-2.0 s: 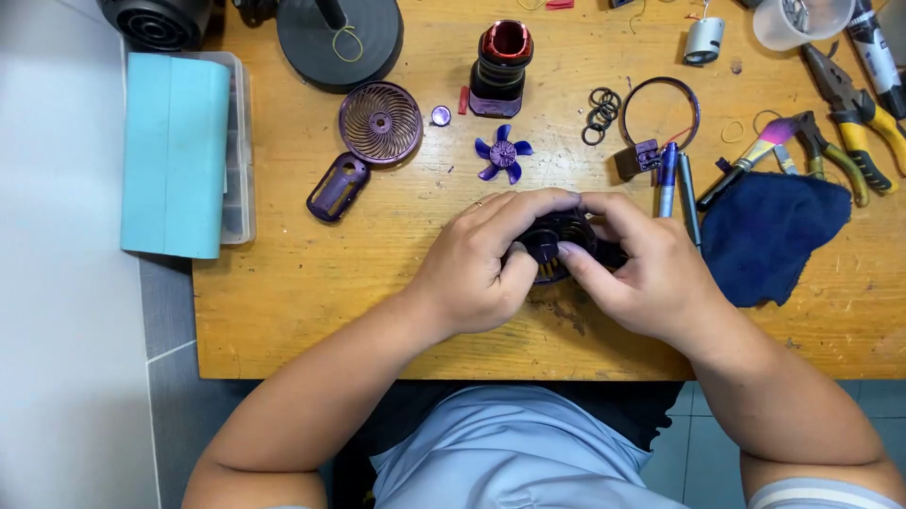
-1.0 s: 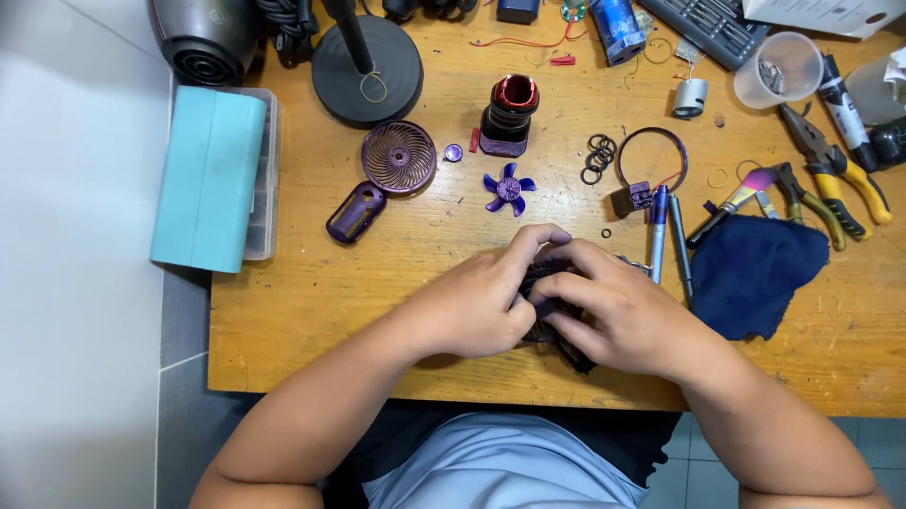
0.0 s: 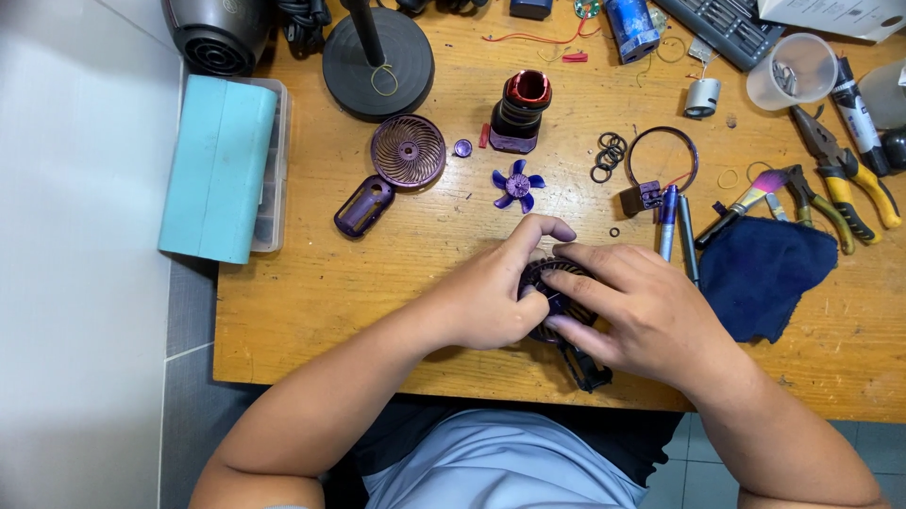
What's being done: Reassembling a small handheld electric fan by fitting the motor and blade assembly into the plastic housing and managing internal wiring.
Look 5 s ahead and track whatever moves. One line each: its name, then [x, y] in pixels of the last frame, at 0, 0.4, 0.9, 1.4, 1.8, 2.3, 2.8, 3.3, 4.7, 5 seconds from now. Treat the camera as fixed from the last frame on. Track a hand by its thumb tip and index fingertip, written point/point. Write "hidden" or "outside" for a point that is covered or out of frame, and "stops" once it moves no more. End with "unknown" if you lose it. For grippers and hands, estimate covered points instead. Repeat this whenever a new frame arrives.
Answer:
dark purple fan housing with motor and handle: [561, 314] [568, 306] [574, 302] [573, 305] [575, 303] [573, 293] [574, 290] [593, 282] [593, 331] [593, 334]
left hand: [536, 295]/[569, 239] [559, 274]/[578, 232] [551, 280]/[579, 225] [554, 293]/[564, 244] [552, 294]/[563, 247] [547, 285]/[566, 246] [545, 275]/[559, 268] [575, 331]/[572, 257] [564, 346]/[576, 298] [563, 343]/[573, 298]
right hand: [549, 323]/[548, 276] [556, 312]/[559, 271] [565, 307]/[568, 266] [566, 308]/[577, 270] [564, 310]/[581, 267] [564, 301]/[578, 256] [567, 282]/[574, 250] [582, 273]/[586, 239] [623, 362]/[618, 304] [623, 361]/[618, 312]

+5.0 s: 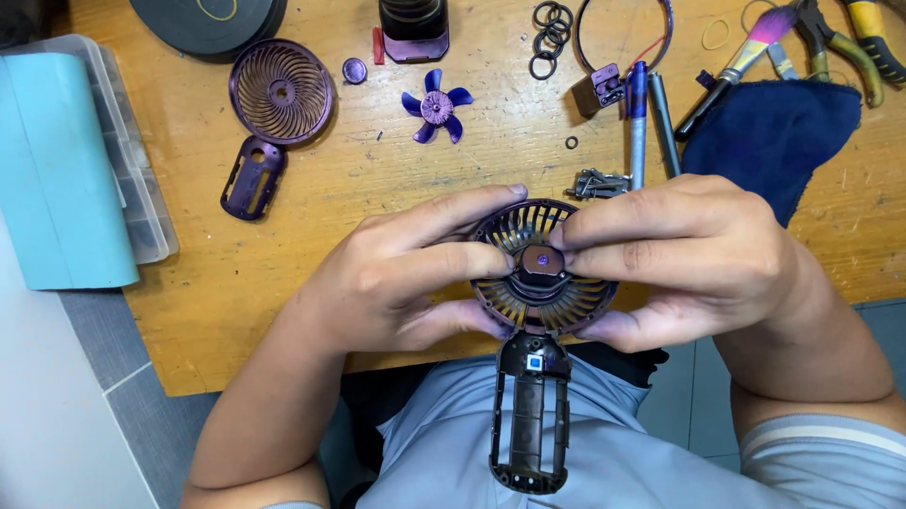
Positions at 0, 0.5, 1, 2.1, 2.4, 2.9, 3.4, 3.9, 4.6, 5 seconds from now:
dark purple fan housing with motor and handle: [539, 304] [537, 298] [528, 274] [516, 248] [520, 243] [516, 227] [464, 226] stops
left hand: [502, 325]/[508, 264] [500, 318]/[500, 273] [503, 295]/[494, 254] [494, 268]/[482, 243] [501, 268]/[484, 209] [493, 243]/[482, 215] [446, 245]/[442, 205] [440, 245]/[443, 211] [441, 251]/[446, 222] [439, 251]/[452, 228]
right hand: [580, 331]/[571, 267] [582, 318]/[574, 261] [568, 281]/[564, 251] [553, 257]/[545, 219] [559, 248]/[544, 217] [552, 222]/[538, 207] [492, 228]/[482, 209] [489, 226]/[478, 209] [492, 233]/[478, 216] [500, 226]/[477, 215]

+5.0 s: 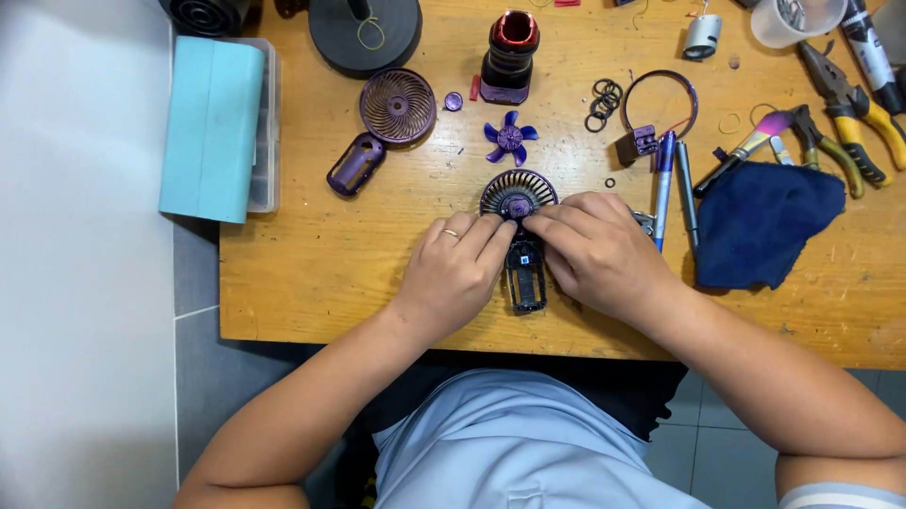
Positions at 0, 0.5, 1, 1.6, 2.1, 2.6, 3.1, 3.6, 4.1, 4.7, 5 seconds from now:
left hand: [497, 242]/[510, 227] [497, 240]/[511, 228] [494, 244]/[511, 230] [530, 265]/[505, 217] stops

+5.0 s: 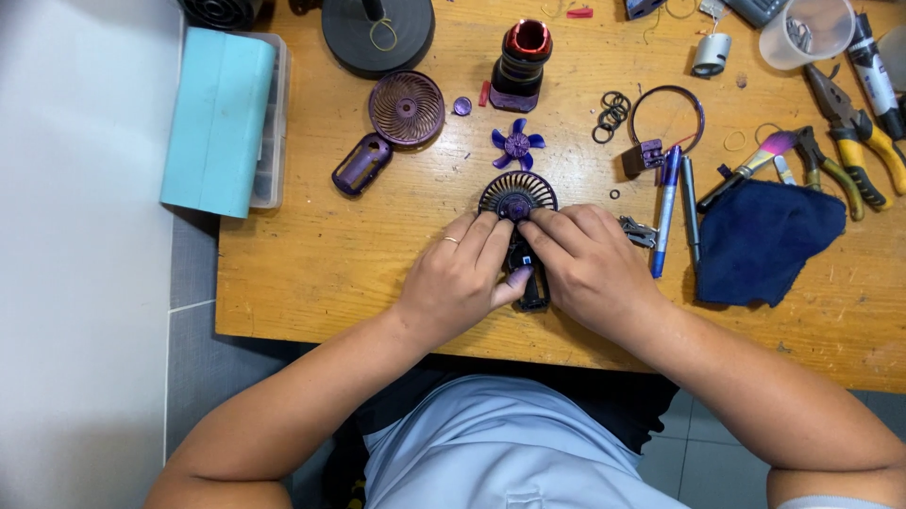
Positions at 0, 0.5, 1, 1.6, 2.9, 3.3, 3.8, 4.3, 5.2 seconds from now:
dark purple fan housing with motor and handle: [520, 228] [518, 226] [516, 227] [516, 228] [519, 225] [518, 227] [517, 219] [550, 189] [534, 221]
left hand: [529, 267]/[505, 223] [535, 268]/[504, 225] [525, 265]/[502, 224] [527, 269]/[507, 226] [527, 272]/[506, 228] [522, 274]/[506, 227] [508, 231]/[484, 183] [536, 183]/[551, 165] [530, 228]/[538, 216]
right hand: [546, 243]/[525, 228] [545, 242]/[525, 229] [539, 245]/[522, 225] [541, 248]/[521, 231] [546, 242]/[522, 223] [547, 242]/[525, 223] [545, 228]/[531, 217] [574, 217]/[568, 198] [558, 228]/[539, 205]

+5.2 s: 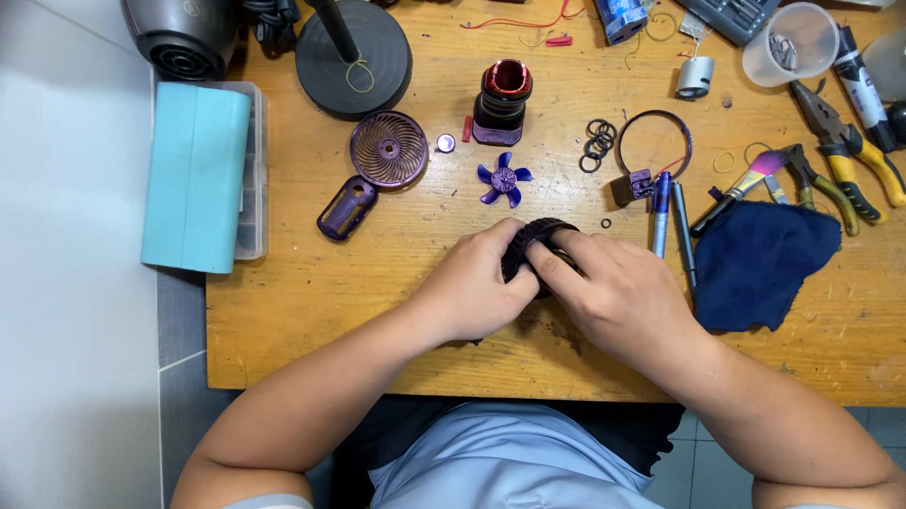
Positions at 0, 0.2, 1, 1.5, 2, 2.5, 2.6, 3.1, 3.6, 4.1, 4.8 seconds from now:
dark purple fan housing with motor and handle: [529, 259] [528, 265] [530, 281] [524, 279] [522, 285] [518, 284] [516, 278] [534, 268] [525, 268] stops
left hand: [525, 267]/[534, 252] [546, 266]/[556, 250] [535, 243]/[548, 238] [523, 229]/[555, 211] [534, 223]/[568, 229] [539, 224]/[547, 245] [535, 210]/[554, 235] [534, 294]/[550, 210] [522, 284]/[541, 227] [522, 278]/[546, 222] [516, 278]/[548, 220]
right hand: [554, 266]/[533, 244] [562, 263]/[542, 241] [553, 267]/[530, 252] [541, 269]/[524, 246] [545, 276]/[530, 247] [532, 280]/[528, 252] [530, 276]/[531, 249] [550, 258]/[543, 245] [539, 266]/[530, 254] stops

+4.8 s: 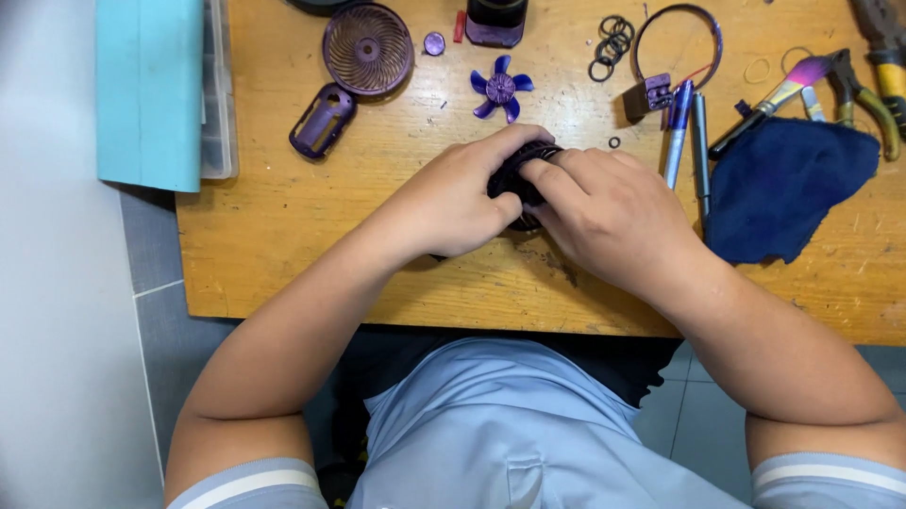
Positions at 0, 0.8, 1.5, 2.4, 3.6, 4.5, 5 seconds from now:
dark purple fan housing with motor and handle: [518, 189] [515, 189] [519, 170] [529, 156] [524, 182] [523, 178] [526, 186]
left hand: [509, 198]/[549, 132] [502, 200]/[545, 136] [514, 183]/[535, 118] [516, 181]/[513, 110] [512, 198]/[536, 139] [514, 143]/[559, 176] [519, 148]/[565, 176]
right hand: [540, 195]/[532, 165] [524, 187]/[518, 174] [550, 159]/[527, 144] [542, 158]/[571, 150] [537, 194]/[515, 178] [538, 181]/[543, 151] [545, 176]/[547, 152]

